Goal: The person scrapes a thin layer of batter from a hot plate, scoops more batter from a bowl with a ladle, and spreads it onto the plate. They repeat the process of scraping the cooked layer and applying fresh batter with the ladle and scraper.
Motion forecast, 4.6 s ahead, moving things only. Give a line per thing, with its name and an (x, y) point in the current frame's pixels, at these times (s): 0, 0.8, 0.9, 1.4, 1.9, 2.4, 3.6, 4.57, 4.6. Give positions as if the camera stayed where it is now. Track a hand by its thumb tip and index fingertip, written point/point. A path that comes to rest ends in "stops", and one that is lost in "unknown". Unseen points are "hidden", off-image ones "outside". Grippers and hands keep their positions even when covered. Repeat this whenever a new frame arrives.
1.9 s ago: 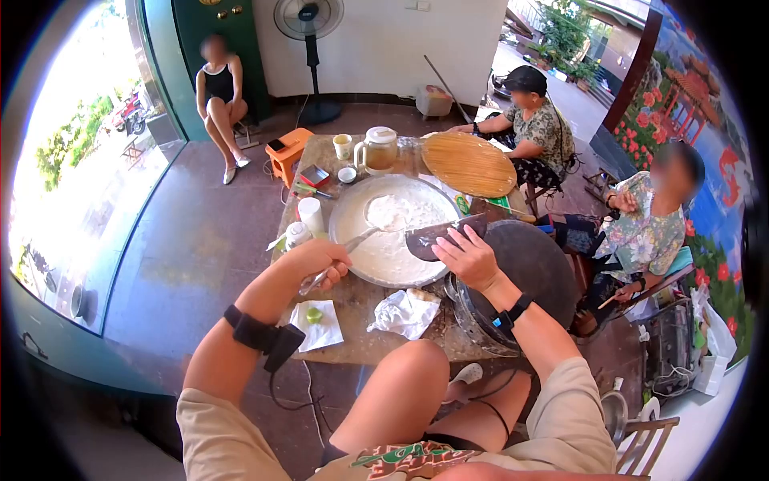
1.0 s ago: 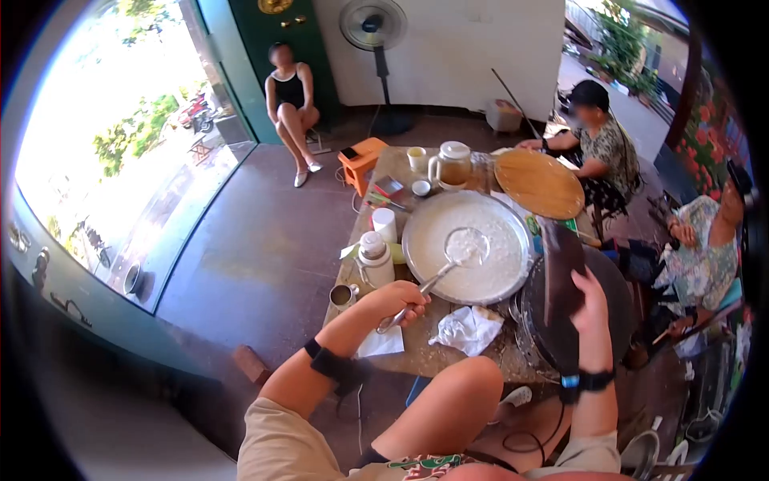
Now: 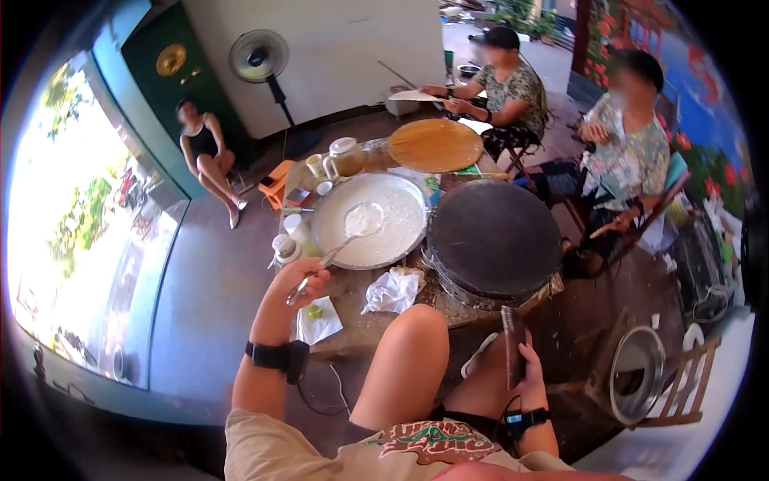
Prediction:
long-handled metal ladle: (344, 244) (356, 247) (357, 248) (358, 250) (337, 248) (341, 244) (353, 239) (371, 226) (369, 229)
dark half-moon scraper: (513, 346) (504, 351) (500, 351) stops
left hand: (320, 262)/(321, 267) (335, 263)/(335, 265) (335, 264)/(335, 269) (340, 269)/(341, 271) (329, 264)/(326, 270) (331, 262)/(329, 268) (333, 254)/(329, 261) (358, 242)/(361, 239) (357, 245)/(360, 242)
right hand: (523, 343)/(516, 336) (514, 350)/(504, 345) (510, 347)/(501, 344) (507, 346)/(498, 346) (507, 343)/(499, 351) (508, 341)/(498, 347) (505, 346)/(495, 347) (509, 339)/(498, 342) (509, 339)/(497, 343)

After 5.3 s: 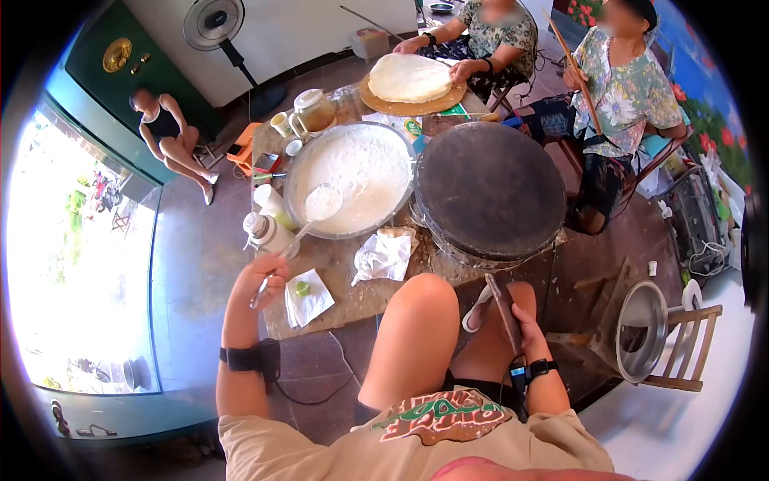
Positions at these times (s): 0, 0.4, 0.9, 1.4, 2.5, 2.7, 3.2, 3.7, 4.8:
long-handled metal ladle: (300, 234) (291, 214) (349, 195) (520, 216) (536, 216) (535, 213) (537, 201) (537, 185) (530, 154)
dark half-moon scraper: (503, 313) (505, 314) (533, 296) (563, 263) (545, 251) (543, 249) (544, 242) (550, 230) (543, 181)
left hand: (280, 258)/(281, 257) (260, 239)/(271, 245) (312, 224)/(320, 225) (479, 242)/(487, 230) (501, 243)/(513, 231) (500, 240)/(512, 227) (502, 225)/(513, 215) (508, 206)/(517, 199) (508, 176)/(515, 171)
right hand: (515, 303)/(504, 312) (516, 302)/(503, 307) (549, 294)/(545, 280) (571, 264)/(573, 261) (550, 255)/(551, 261) (548, 253)/(551, 259) (547, 244)/(554, 252) (552, 229)/(560, 239) (553, 180)/(572, 187)

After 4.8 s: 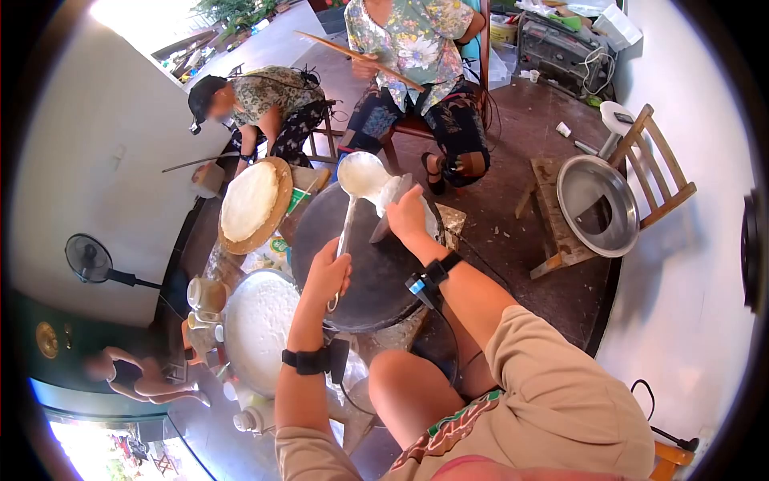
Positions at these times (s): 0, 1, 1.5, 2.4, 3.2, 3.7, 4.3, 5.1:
long-handled metal ladle: (350, 216) (325, 219) (314, 226) (289, 257) (287, 320) (323, 347) (305, 368) (237, 370)
dark half-moon scraper: (390, 209) (371, 201) (337, 219) (331, 238) (320, 234) (297, 221) (297, 255) (287, 250)
left hand: (348, 258)/(352, 243) (331, 255)/(333, 242) (322, 262)/(318, 249) (306, 300)/(289, 286) (275, 360)/(281, 352) (312, 423)/(317, 398) (293, 462)/(292, 429) (264, 416)/(254, 399)
right hand: (397, 200)/(419, 185) (375, 190)/(399, 171) (340, 210)/(352, 189) (333, 221)/(333, 203) (318, 223)/(305, 211) (310, 214)/(296, 208) (311, 245)/(304, 244) (301, 241)/(293, 243)

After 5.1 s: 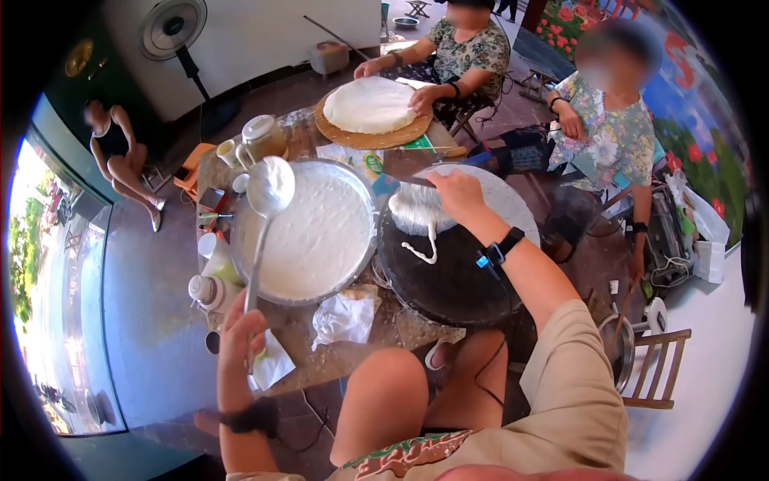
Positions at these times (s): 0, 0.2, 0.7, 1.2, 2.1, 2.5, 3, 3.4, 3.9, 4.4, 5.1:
long-handled metal ladle: (261, 240) (272, 268) (283, 282) stops
dark half-moon scraper: (421, 183) (423, 235) (416, 256) (433, 275) (430, 276) (432, 276) (449, 290) (474, 287) (481, 292) (498, 291) (523, 250)
left hand: (256, 315)/(255, 286) (270, 324)/(269, 303) (281, 336)/(276, 320) (354, 403)/(366, 392) (386, 415)/(403, 422) (393, 416)/(413, 421) (403, 414)/(420, 419) (405, 412)/(421, 415) stops
right hand: (441, 189)/(432, 183) (447, 230)/(436, 226) (448, 256)/(434, 252) (463, 271)/(449, 270) (460, 266)/(448, 265) (456, 268)/(446, 266) (469, 279)/(463, 279) (488, 274)/(484, 273) (492, 283)/(491, 282) (506, 281)/(507, 282) (532, 250)/(534, 249)

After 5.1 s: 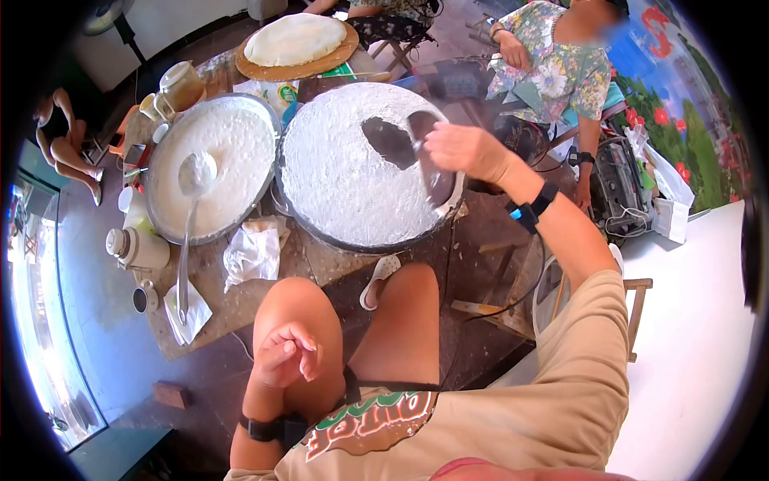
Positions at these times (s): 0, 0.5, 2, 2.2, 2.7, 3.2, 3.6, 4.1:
dark half-moon scraper: (433, 159) (448, 133) (350, 100) (355, 95) (353, 117) (435, 137) (380, 113) (333, 118)
left hand: (286, 345)/(305, 348) (277, 349)/(298, 352) (237, 354)/(265, 361) (244, 355)/(268, 361) (260, 357)/(284, 359) (266, 363)/(288, 365) (238, 368)/(261, 369) (233, 362)/(254, 367)
right hand: (444, 159)/(446, 158) (477, 127)/(473, 124) (364, 103)/(370, 89) (374, 102)/(371, 91) (375, 114)/(369, 112) (455, 155)/(454, 146) (365, 128)/(371, 128) (355, 103)/(344, 104)

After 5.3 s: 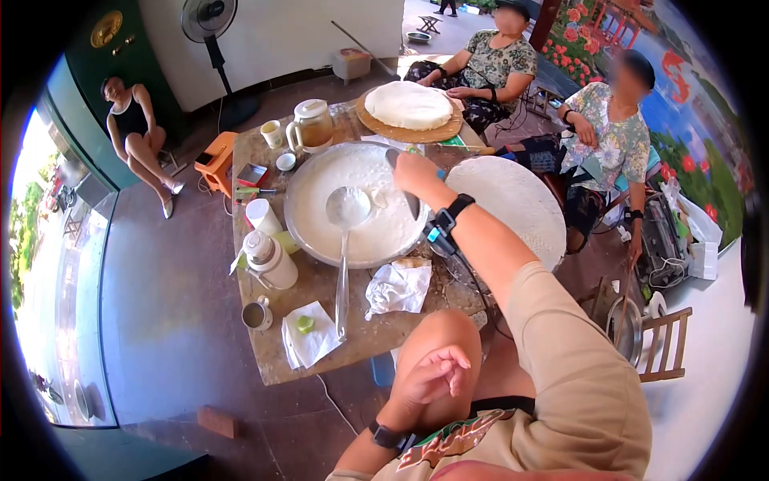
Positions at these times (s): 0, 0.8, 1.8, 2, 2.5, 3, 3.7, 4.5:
dark half-moon scraper: (405, 183) (534, 282) (605, 272) (564, 278) (609, 293) (676, 269) (706, 328) (678, 360)
left hand: (444, 362)/(463, 365) (457, 368)/(474, 366) (466, 354)/(481, 350) (465, 364)/(480, 356) (442, 365)/(462, 361) (463, 391)/(483, 378) (450, 370)/(472, 362) (460, 385)/(459, 390)
right hand: (400, 170)/(403, 170) (546, 298)/(547, 287) (610, 286)/(612, 275) (568, 294)/(566, 283) (613, 303)/(616, 291) (681, 277)/(676, 265) (714, 333)/(715, 298) (687, 359)/(687, 337)

